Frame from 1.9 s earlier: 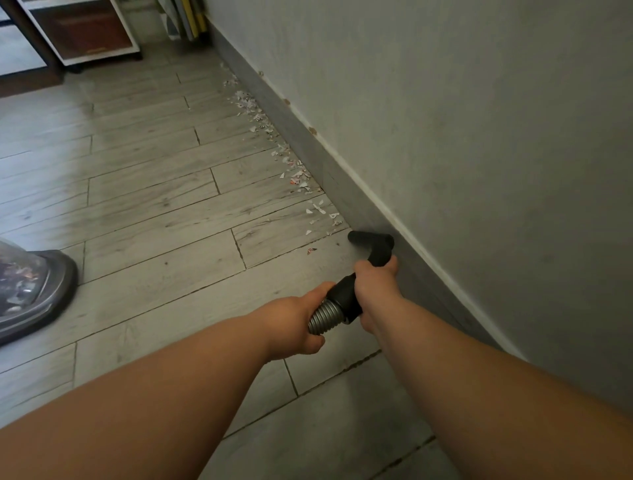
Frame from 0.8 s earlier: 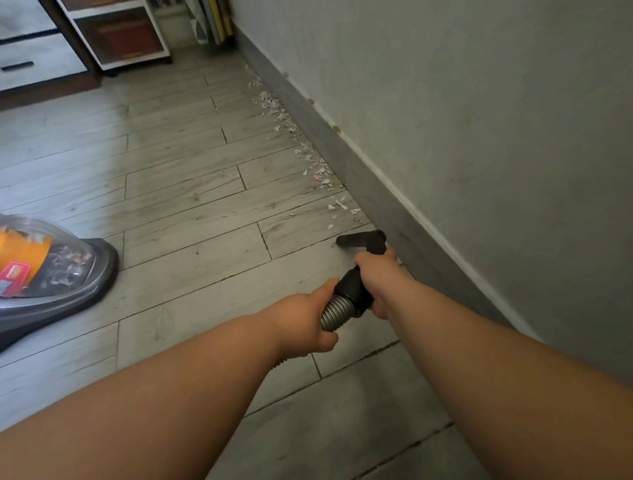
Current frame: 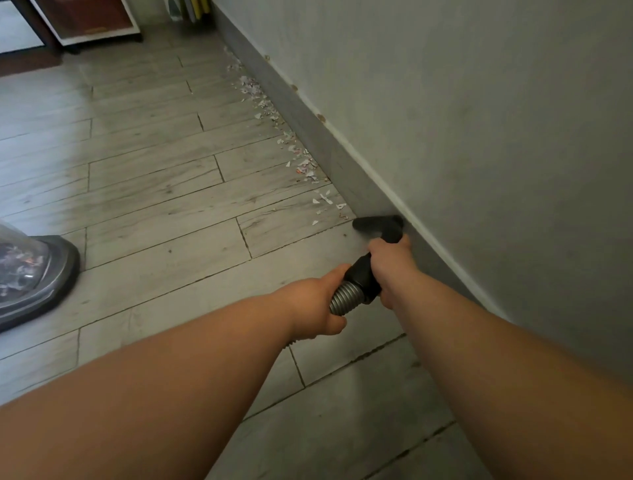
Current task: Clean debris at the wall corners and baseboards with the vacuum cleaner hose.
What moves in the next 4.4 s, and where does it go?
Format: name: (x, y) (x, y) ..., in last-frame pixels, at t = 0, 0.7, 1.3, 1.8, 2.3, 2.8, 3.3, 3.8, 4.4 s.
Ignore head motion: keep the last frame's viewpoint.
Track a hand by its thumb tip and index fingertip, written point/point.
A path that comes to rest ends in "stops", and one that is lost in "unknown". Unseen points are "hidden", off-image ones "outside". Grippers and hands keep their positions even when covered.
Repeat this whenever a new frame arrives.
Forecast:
vacuum hose with black nozzle: (362, 276) (336, 271) (338, 274) (316, 281) (360, 274) (346, 253) (335, 241) (330, 272) (333, 257)
left hand: (342, 319)/(354, 263) (325, 318)/(326, 262) (329, 322)/(330, 265) (304, 334)/(309, 275) (347, 320)/(353, 261) (334, 294)/(335, 239) (328, 280)/(325, 231) (319, 319)/(319, 263) (313, 305)/(325, 244)
right hand: (374, 249)/(401, 237) (337, 241)/(364, 229) (341, 242)/(370, 231) (320, 251)/(349, 238) (370, 240)/(397, 231) (357, 226)/(384, 212) (337, 210)/(359, 203) (338, 240)/(364, 229) (340, 227)/(365, 222)

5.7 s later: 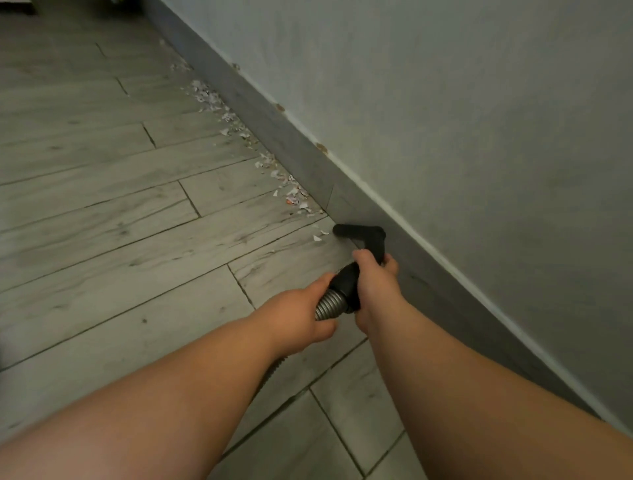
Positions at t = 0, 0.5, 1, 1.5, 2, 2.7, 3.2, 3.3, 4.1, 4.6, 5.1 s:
vacuum hose with black nozzle: (347, 284) (345, 285) (298, 311) (303, 314) (333, 275) (320, 253) (302, 263) (307, 265) (313, 232) (301, 214) (299, 215)
left hand: (337, 320)/(339, 264) (340, 322)/(338, 266) (292, 365)/(287, 305) (292, 369)/(297, 302) (330, 315)/(325, 260) (321, 289)/(308, 240) (302, 302)/(295, 251) (307, 303)/(300, 254) (315, 264)/(307, 223) (305, 242)/(294, 209) (306, 243)/(292, 214)
right hand: (354, 256)/(378, 252) (349, 259)/(375, 247) (297, 281)/(322, 265) (307, 285)/(336, 271) (340, 252)/(370, 239) (321, 226)/(347, 212) (304, 237)/(331, 221) (310, 238)/(337, 224) (314, 209)/(340, 194) (302, 189)/(324, 176) (294, 191)/(317, 177)

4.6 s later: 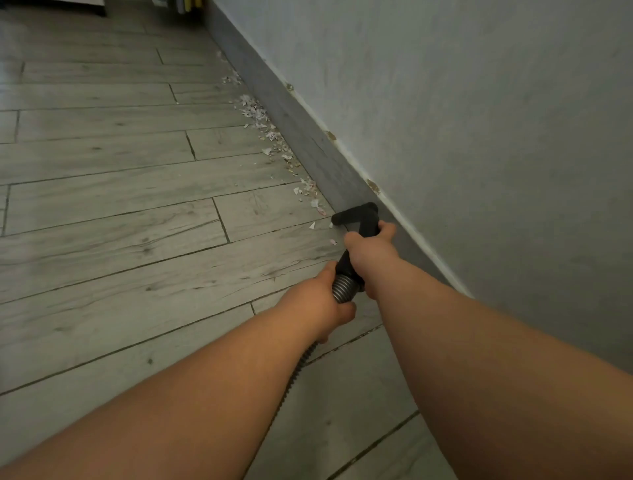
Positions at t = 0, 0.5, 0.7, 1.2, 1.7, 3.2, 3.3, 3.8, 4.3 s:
vacuum hose with black nozzle: (348, 267) (347, 270) (361, 285) (354, 293) (370, 317) (381, 414) (395, 448) outside outside
left hand: (351, 306)/(340, 260) (354, 312)/(339, 268) (366, 326)/(355, 278) (355, 342)/(344, 290) (367, 366)/(365, 308) outside/(382, 400) outside/(402, 435) outside outside
right hand: (353, 239)/(379, 224) (345, 241)/(371, 225) (366, 253)/(392, 238) (350, 262)/(379, 249) (381, 285)/(412, 274) (401, 378)/(455, 361) (421, 410)/(478, 394) outside outside

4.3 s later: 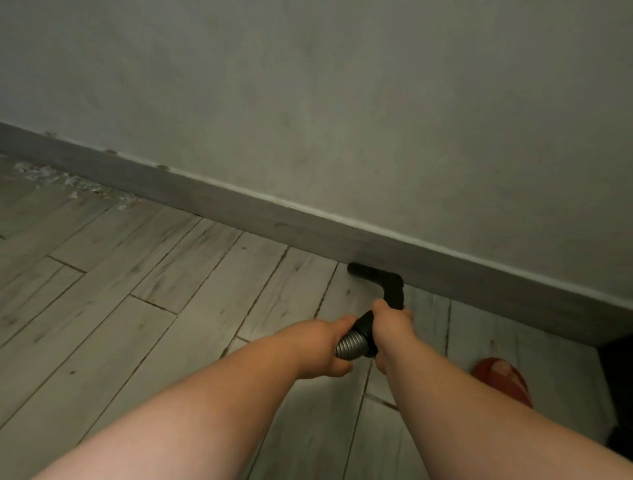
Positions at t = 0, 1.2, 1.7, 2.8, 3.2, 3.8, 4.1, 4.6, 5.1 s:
vacuum hose with black nozzle: (365, 330) (249, 300) (211, 292) (185, 241) (160, 233) (139, 211) (129, 198) (132, 204) (154, 216)
left hand: (350, 362)/(360, 314) (225, 327)/(235, 282) (197, 321)/(194, 277) (185, 262)/(167, 233) (164, 250)/(144, 225) (150, 235)/(117, 204) (144, 218)/(111, 188) (145, 217)/(120, 190) (165, 235)/(144, 203)
right hand: (373, 308)/(391, 309) (263, 286)/(306, 292) (220, 276)/(260, 269) (184, 222)/(212, 209) (160, 218)/(183, 201) (133, 191)/(155, 166) (123, 172)/(143, 144) (119, 176)/(125, 145) (144, 189)/(152, 157)

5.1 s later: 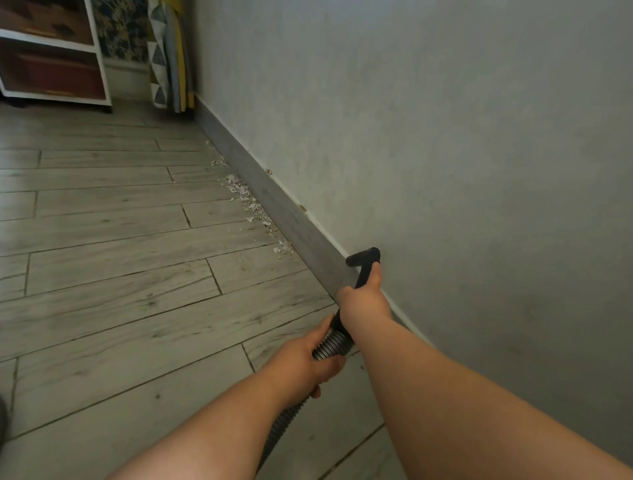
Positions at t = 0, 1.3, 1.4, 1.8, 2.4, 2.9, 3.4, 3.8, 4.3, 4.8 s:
vacuum hose with black nozzle: (341, 323) outside outside outside outside outside (370, 427) (346, 397) (367, 408) (381, 400)
left hand: (346, 357)/(343, 307) outside outside outside outside outside outside/(369, 423) (335, 455)/(344, 377) (340, 459)/(359, 386) (359, 452)/(374, 377)
right hand: (347, 290)/(368, 262) outside/(559, 457) outside outside outside (456, 465)/outside (394, 393)/(461, 406) (368, 358)/(424, 354) (385, 381)/(430, 373) (397, 375)/(432, 359)

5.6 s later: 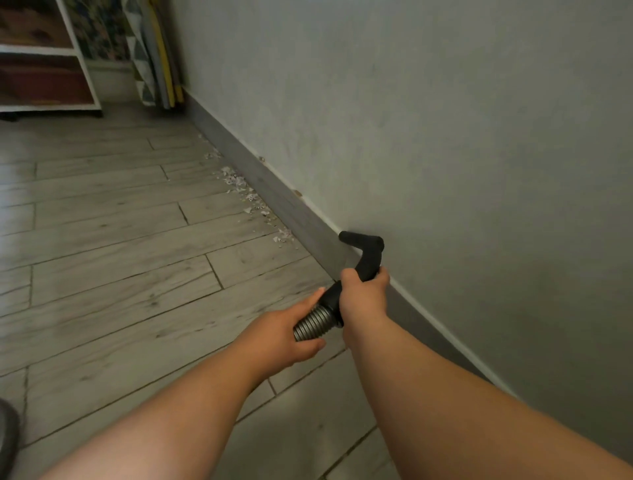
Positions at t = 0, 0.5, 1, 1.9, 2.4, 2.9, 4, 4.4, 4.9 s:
vacuum hose with black nozzle: (334, 298) (318, 260) (328, 276) outside outside outside (379, 422) (343, 348) (328, 307)
left hand: (326, 342)/(327, 280) (316, 294)/(307, 245) (327, 313)/(321, 258) outside/(475, 479) outside outside (362, 473)/(371, 396) (339, 386)/(334, 331) (329, 336)/(318, 292)
right hand: (346, 275)/(378, 263) (324, 238)/(351, 223) (338, 250)/(365, 228) (502, 466)/(554, 433) outside outside (395, 394)/(429, 377) (353, 324)/(380, 308) (335, 285)/(357, 269)

